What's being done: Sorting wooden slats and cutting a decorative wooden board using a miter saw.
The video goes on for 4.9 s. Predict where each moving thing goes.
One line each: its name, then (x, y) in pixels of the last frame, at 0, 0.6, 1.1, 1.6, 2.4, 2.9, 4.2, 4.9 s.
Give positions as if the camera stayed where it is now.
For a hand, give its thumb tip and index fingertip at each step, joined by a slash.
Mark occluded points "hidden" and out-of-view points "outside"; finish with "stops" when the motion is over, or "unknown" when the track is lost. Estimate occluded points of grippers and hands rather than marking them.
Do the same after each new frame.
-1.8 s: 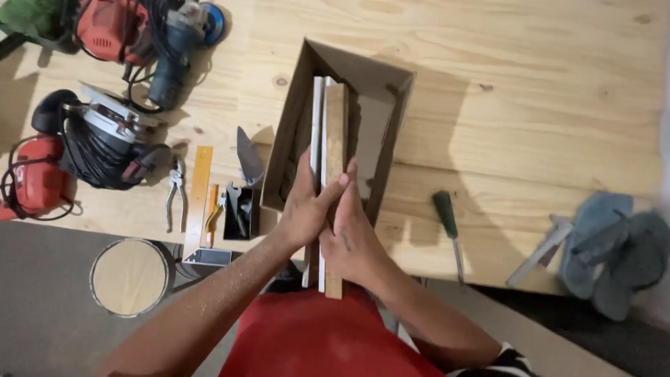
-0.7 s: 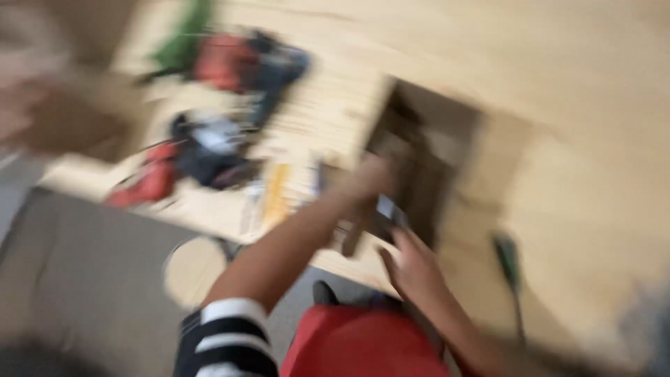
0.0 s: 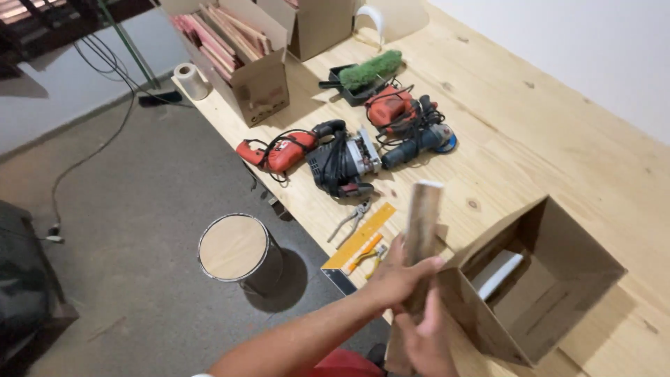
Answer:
bundle of brown and white wooden slats: (415, 272) (249, 253) (196, 136) (195, 7) outside outside (206, 8) outside
left hand: (443, 259)/(420, 236) (256, 228)/(261, 239) (202, 128)/(216, 135) outside/(206, 17) (196, 50)/(201, 45) (233, 49)/(230, 43) (221, 51)/(224, 43) (223, 57)/(224, 66)
right hand: (395, 305)/(429, 266) (242, 299)/(266, 272) (207, 177)/(230, 162) (203, 55)/(225, 38) (242, 5)/outside (260, 18)/outside (220, 39)/(233, 22) (236, 13)/outside

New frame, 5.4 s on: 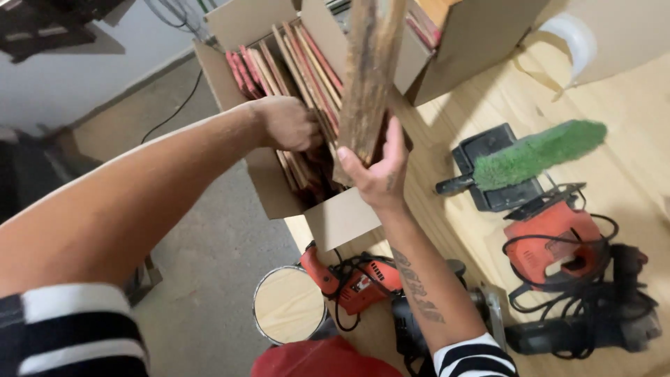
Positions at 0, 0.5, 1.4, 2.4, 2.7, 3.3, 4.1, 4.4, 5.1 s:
bundle of brown and white wooden slats: (368, 84) (307, 149) (236, 204) (221, 145) (198, 141) (228, 103) (263, 106) (257, 106) (195, 185)
pink-painted wooden slats: hidden hidden (208, 110) (168, 37) (157, 32) outside outside outside outside
left hand: (312, 140)/(309, 136) (314, 144)/(314, 138) (203, 76)/(189, 96) (142, 8)/(137, 9) outside/(118, 1) outside outside outside outside
right hand: (331, 150)/(378, 108) (326, 234)/(371, 165) (309, 275)/(330, 196) (296, 204)/(297, 145) (270, 199)/(252, 141) (256, 143)/(257, 96) (262, 144)/(280, 116) (294, 140)/(282, 122) (232, 307)/(224, 247)

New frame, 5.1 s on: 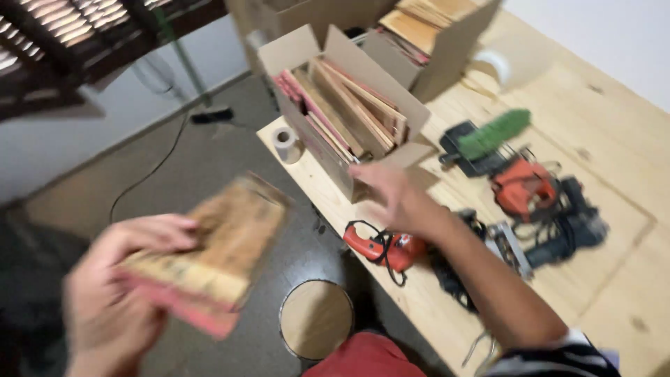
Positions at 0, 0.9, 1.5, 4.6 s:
pink-painted wooden slats: (209, 257) outside outside hidden
left hand: (181, 252)/(176, 248) outside/(458, 373) outside outside
right hand: (364, 203)/(350, 162) outside outside outside

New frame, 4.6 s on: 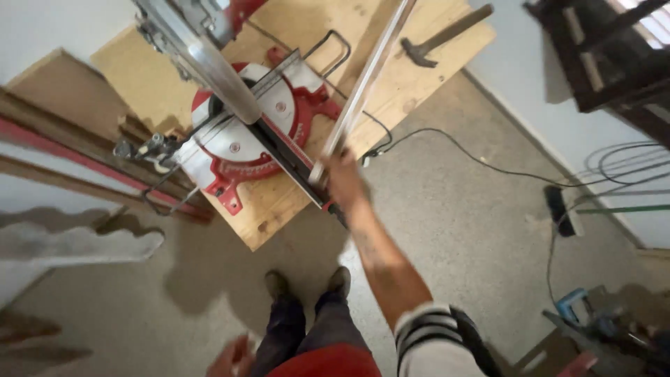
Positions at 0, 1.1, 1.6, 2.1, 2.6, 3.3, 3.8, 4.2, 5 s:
white-edged decorative wooden board: (363, 89) (157, 202) (173, 196) (168, 196) (157, 195) (155, 196) (186, 210) (226, 171) (229, 123)
red and silver miter saw: (236, 99) (236, 99) (236, 99) (247, 101) (258, 103) (227, 87) (239, 88) (239, 88) (225, 68)
short pale wooden strip: hidden hidden hidden hidden hidden hidden hidden (367, 63) (399, 56)
left hand: (253, 352)/(246, 334) (106, 266)/(102, 242) (132, 247)/(116, 233) (138, 243)/(107, 226) (133, 241)/(109, 222) (120, 244)/(110, 225) (158, 239)/(149, 228) (206, 200)/(186, 183) (213, 170)/(205, 128)
right hand: (322, 156)/(329, 149) (297, 175)/(300, 153) outside unknown

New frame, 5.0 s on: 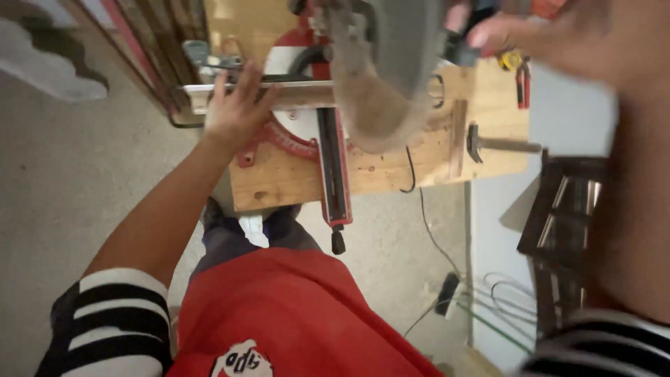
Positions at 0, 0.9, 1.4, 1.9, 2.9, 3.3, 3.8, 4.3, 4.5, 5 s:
white-edged decorative wooden board: (304, 95) (278, 94) (277, 91) (287, 101) (403, 176) (384, 193) (348, 224) (198, 237) (96, 308) outside
red and silver miter saw: (361, 73) (355, 106) (345, 97) (344, 79) (344, 79) (344, 79) (344, 79) (344, 79) (344, 79) hidden
short pale wooden strip: (457, 138) (457, 138) (457, 138) (457, 138) (457, 138) (457, 138) (454, 145) (224, 215) (94, 301) outside
left hand: (252, 122)/(280, 84) (266, 103)/(281, 80) (262, 95)/(277, 84) (272, 111)/(274, 98) (396, 182)/(398, 165) (391, 201)/(375, 201) (351, 228)/(336, 222) (190, 262)/(181, 267) (89, 335)/(92, 338) outside
right hand: (463, 34)/(454, 30) (388, 183)/(418, 158) (375, 176)/(407, 159) unknown

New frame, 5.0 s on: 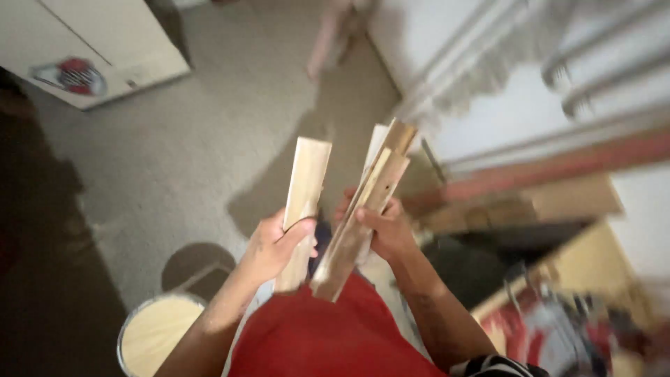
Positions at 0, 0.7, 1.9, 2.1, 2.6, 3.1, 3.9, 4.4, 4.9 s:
white-edged decorative wooden board: (361, 215) (174, 91) outside outside outside outside outside outside outside
left hand: (321, 225)/(314, 226) (150, 83)/(130, 69) outside outside outside outside outside outside outside
right hand: (349, 210)/(347, 192) (160, 97)/(186, 92) outside outside outside outside outside outside outside

